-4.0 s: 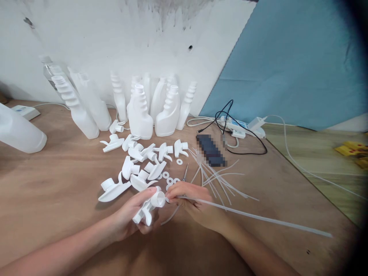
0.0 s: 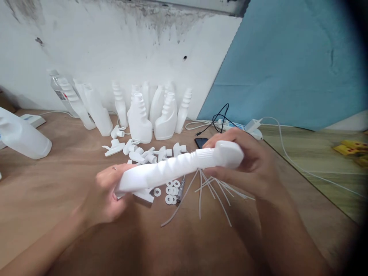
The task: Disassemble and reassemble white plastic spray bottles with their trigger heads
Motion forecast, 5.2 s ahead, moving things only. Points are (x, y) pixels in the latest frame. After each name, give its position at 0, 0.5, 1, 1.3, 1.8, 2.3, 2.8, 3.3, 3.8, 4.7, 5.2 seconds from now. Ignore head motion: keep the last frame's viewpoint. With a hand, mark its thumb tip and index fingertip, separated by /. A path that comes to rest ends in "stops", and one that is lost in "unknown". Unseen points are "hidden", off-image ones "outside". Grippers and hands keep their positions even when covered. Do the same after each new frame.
white trigger spray head: (223, 156) (220, 159) (199, 149) (198, 150) (206, 159) (208, 161) (217, 172) (219, 175) (224, 173) (205, 150) (188, 168)
white plastic spray bottle: (154, 174) (169, 216) (163, 209) (162, 210) (166, 214) (167, 217) (170, 222) (172, 226) (174, 225) (169, 218) (177, 234)
left hand: (132, 188)/(140, 171) (156, 212)/(158, 211) (152, 204)/(159, 197) (151, 205)/(158, 199) (156, 209)/(163, 204) (157, 211)/(159, 208) (160, 216)/(160, 216) (163, 228)/(157, 227) (165, 225)/(162, 225) (151, 215)/(178, 231) unknown
right hand: (202, 169)/(210, 152) (216, 175)/(208, 166) (187, 161)/(183, 149) (192, 165)/(184, 143) (193, 167)/(184, 146) (194, 171)/(185, 147) (195, 182)/(204, 182) (196, 184)/(204, 186) (206, 178)/(195, 176) (203, 168)/(194, 167) (182, 179)/(177, 190)

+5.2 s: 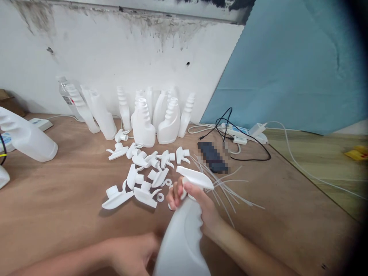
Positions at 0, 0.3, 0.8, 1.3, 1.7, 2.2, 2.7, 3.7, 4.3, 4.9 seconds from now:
white trigger spray head: (194, 179) (197, 182) (15, 75) (15, 96) (12, 95) (16, 96) (16, 96) (16, 96) (16, 96) hidden
white plastic spray bottle: (183, 245) (182, 246) (80, 135) (56, 137) (54, 137) (58, 139) stops
white plastic spray bottle: (85, 112) (85, 112) (85, 112) (85, 112) (85, 112) (85, 112) (84, 122) (82, 139) (89, 138) (89, 138)
right hand: (186, 186)/(181, 197) (187, 190)/(185, 202) (179, 188)/(170, 178) (174, 192)/(168, 191) (174, 193)/(168, 194) (178, 192)/(173, 195) (182, 187)/(177, 191) (198, 182)/(192, 184) (192, 190)/(181, 185) (189, 192)/(181, 188)

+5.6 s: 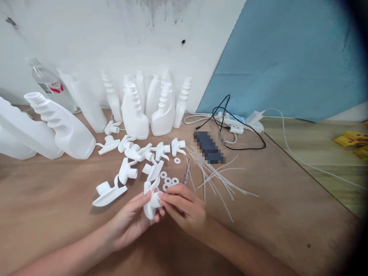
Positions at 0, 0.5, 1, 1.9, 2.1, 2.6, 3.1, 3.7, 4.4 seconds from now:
white trigger spray head: (151, 200) (152, 208) (155, 214) (152, 186) (151, 190) (148, 184) (146, 184) (150, 189) (150, 184)
small white ring washer: (159, 197) (158, 204) hidden hidden hidden (152, 183) (149, 183) (152, 189) (152, 184)
thin translucent dip tube: hidden hidden hidden hidden hidden hidden hidden (211, 176) (208, 134)
left hand: (153, 193)/(160, 193) (152, 194)/(157, 203) (157, 199)/(160, 208) (155, 178)/(158, 191) (156, 179)/(158, 195) (149, 176)/(155, 188) (146, 176)/(155, 183) (150, 178)/(159, 183) (148, 174)/(157, 179)
right hand: (167, 201)/(160, 198) (165, 204)/(157, 205) (167, 214)/(164, 218) (160, 188)/(162, 190) (159, 188)/(163, 193) (158, 186)/(153, 193) (169, 193)/(153, 193) (193, 163)/(203, 170) (203, 144)/(205, 150)

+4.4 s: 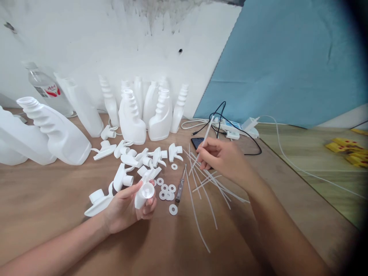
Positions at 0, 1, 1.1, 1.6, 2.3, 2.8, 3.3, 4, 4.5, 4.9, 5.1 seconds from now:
white plastic spray bottle: (63, 136) (63, 136) (63, 136) (63, 136) (63, 136) (63, 136) (63, 136) (63, 136) (56, 133) (84, 146) (113, 164)
white trigger spray head: (145, 192) (146, 192) (146, 192) (147, 192) (147, 191) (148, 193) (149, 196) (145, 198) (217, 125) (348, 93) (367, 93)
thin translucent dip tube: (205, 140) (207, 162) (206, 163) (247, 227) (212, 169) (219, 185) (215, 178) (204, 273) (175, 201) (202, 137) (209, 134)
left hand: (144, 181)/(153, 187) (145, 180)/(155, 191) (145, 180)/(155, 192) (146, 182)/(154, 199) (145, 181)/(154, 195) (147, 183)/(154, 193) (148, 186)/(154, 199) (142, 197)/(145, 167) (83, 143)/(27, 120) (94, 158)/(71, 136) (109, 170)/(108, 152)
right hand: (200, 151)/(202, 157) (162, 183)/(157, 187) (162, 183)/(156, 186) (165, 194)/(156, 202) (161, 184)/(156, 190) (160, 189)/(156, 194) (159, 194)/(155, 187) (147, 219)/(150, 218) (222, 133)/(197, 140) (342, 105)/(309, 104) (367, 101)/(326, 99)

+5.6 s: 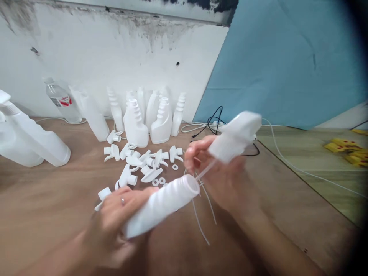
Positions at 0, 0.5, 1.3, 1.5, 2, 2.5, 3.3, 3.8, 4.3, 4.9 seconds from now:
white plastic spray bottle: (158, 209) (160, 228) (159, 233) (159, 229) (159, 228) (159, 232) (169, 256) (160, 247) (156, 260) (154, 261)
white trigger spray head: (236, 136) (173, 157) (170, 161) (168, 158) (169, 158) (171, 159) (180, 174) stops
left hand: (143, 215)/(154, 188) (161, 242)/(162, 221) (160, 248)/(151, 229) (160, 243)/(155, 225) (161, 240)/(156, 224) (161, 241)/(159, 220) (157, 210)/(157, 218) (166, 242)/(172, 206) (159, 262)/(168, 224) (159, 261)/(164, 235)
right hand: (235, 156)/(200, 149) (175, 166)/(159, 167) (164, 179)/(160, 181) (171, 172)/(158, 173) (173, 167)/(157, 167) (170, 171)/(166, 172) (181, 181)/(168, 183) (181, 182)/(168, 181) (180, 190)/(170, 187) (179, 186)/(170, 184)

